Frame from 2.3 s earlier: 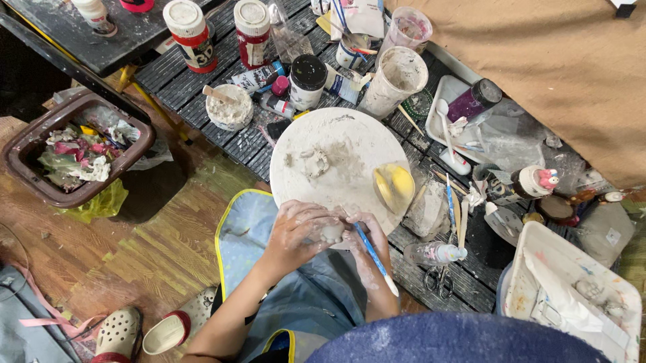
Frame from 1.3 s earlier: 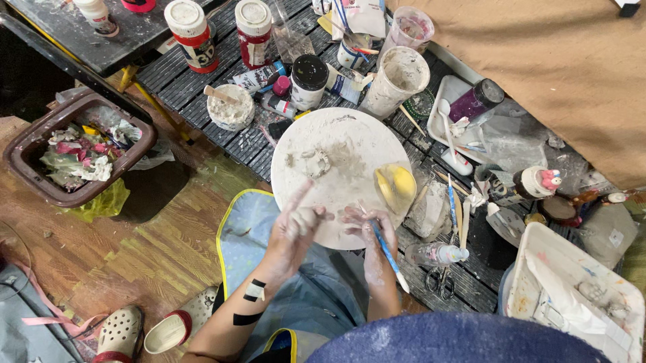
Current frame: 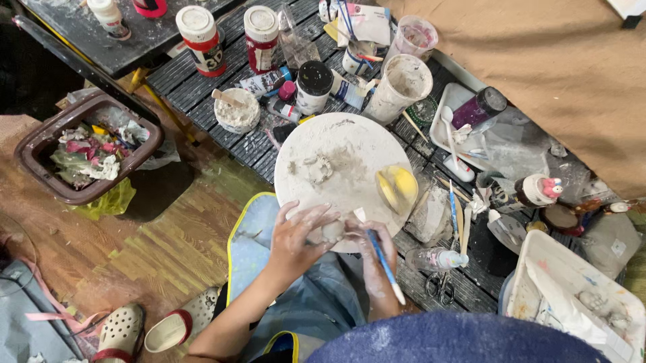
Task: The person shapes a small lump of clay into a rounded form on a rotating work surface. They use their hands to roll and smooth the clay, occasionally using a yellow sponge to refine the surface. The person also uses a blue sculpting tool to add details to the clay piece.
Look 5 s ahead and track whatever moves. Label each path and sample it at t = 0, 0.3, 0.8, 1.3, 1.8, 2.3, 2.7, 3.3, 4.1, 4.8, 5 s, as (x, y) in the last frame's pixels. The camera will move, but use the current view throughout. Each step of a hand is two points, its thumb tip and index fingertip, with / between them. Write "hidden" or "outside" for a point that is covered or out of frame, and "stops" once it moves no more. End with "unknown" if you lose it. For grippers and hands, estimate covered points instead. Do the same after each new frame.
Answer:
small rounded gray clay piece: (332, 231) (340, 233) (334, 232) (319, 226) (333, 234) (333, 235) (334, 238) (337, 238) stops
blue sculpting tool: (383, 258) (371, 255) (377, 258) (383, 260) (385, 260) (371, 257) (370, 263) (371, 263) (367, 263) (381, 258) (381, 257)
left hand: (332, 242)/(327, 212) (333, 243)/(338, 219) (335, 245)/(324, 206) (302, 224)/(329, 217) (336, 246)/(321, 206) (329, 247)/(330, 220) (330, 250)/(319, 217) (331, 252)/(331, 239) (335, 251)/(339, 234) (333, 254)/(342, 241) (331, 251)/(335, 229)
right hand: (360, 237)/(361, 226) (342, 248)/(356, 225) (360, 232)/(355, 227) (366, 238)/(369, 228) (368, 234)/(371, 228) (338, 248)/(353, 226) (336, 253)/(353, 230) (338, 252)/(354, 230) (334, 249)/(356, 226) (359, 235)/(360, 229) (362, 236)/(360, 229)

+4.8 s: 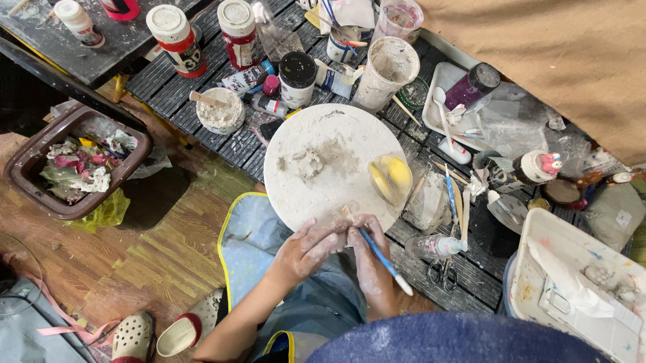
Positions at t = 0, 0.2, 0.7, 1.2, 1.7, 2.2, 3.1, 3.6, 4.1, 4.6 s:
small rounded gray clay piece: (337, 238) (334, 236) (311, 224) (312, 223) (314, 226) (315, 226) (321, 226) stops
blue sculpting tool: (376, 251) (377, 250) (333, 181) stops
yellow sponge: (390, 178) (390, 178) (391, 169) (359, 227) (351, 232) (351, 238) (345, 231) (353, 235) (331, 253) (327, 254)
left hand: (328, 250)/(335, 237) (327, 248)/(327, 225) (320, 232)/(294, 200) (318, 231)/(294, 198) (314, 237)/(302, 203) (314, 234)/(303, 202) (315, 231)/(298, 206) (309, 231)/(306, 211) (311, 231)/(303, 208) (316, 231)/(310, 213)
right hand: (353, 229)/(353, 223) (356, 230)/(353, 223) (383, 177)/(405, 157) (352, 229)/(358, 214) (353, 234)/(339, 224) (341, 235)/(330, 230) (347, 233)/(335, 216) (347, 238)/(339, 221) (330, 248)/(319, 239) (321, 249)/(316, 236)

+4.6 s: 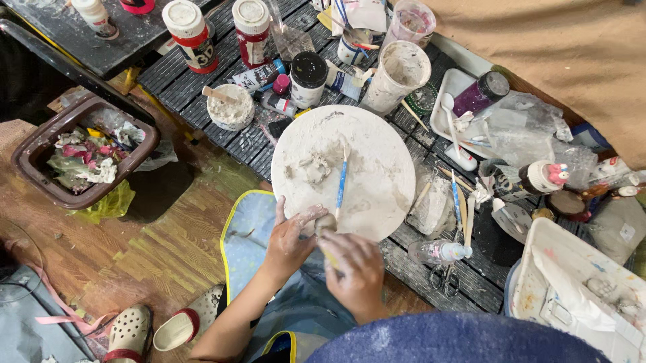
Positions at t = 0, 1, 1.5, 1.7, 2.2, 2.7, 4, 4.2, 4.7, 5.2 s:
yellow sponge: (333, 257) (350, 262) (358, 264) (358, 262) (357, 255) (357, 249) (354, 258) (363, 262) (355, 260) (348, 259)
left hand: (322, 233)/(317, 215) (325, 236)/(324, 215) (327, 231)/(317, 214) (327, 234)/(319, 215) (324, 235)/(319, 214) (329, 237)/(320, 216) (326, 239)/(335, 224) (327, 237)/(331, 222) (323, 235)/(327, 217) (321, 229)/(325, 214)
right hand: (327, 251)/(322, 238) (351, 250)/(345, 244) (343, 251)/(343, 246) (326, 251)/(325, 247) (335, 252)/(328, 242) (348, 245)/(352, 235) (340, 247)/(344, 239) (352, 247)/(354, 238) (342, 253)/(346, 242) (336, 249)/(340, 240)

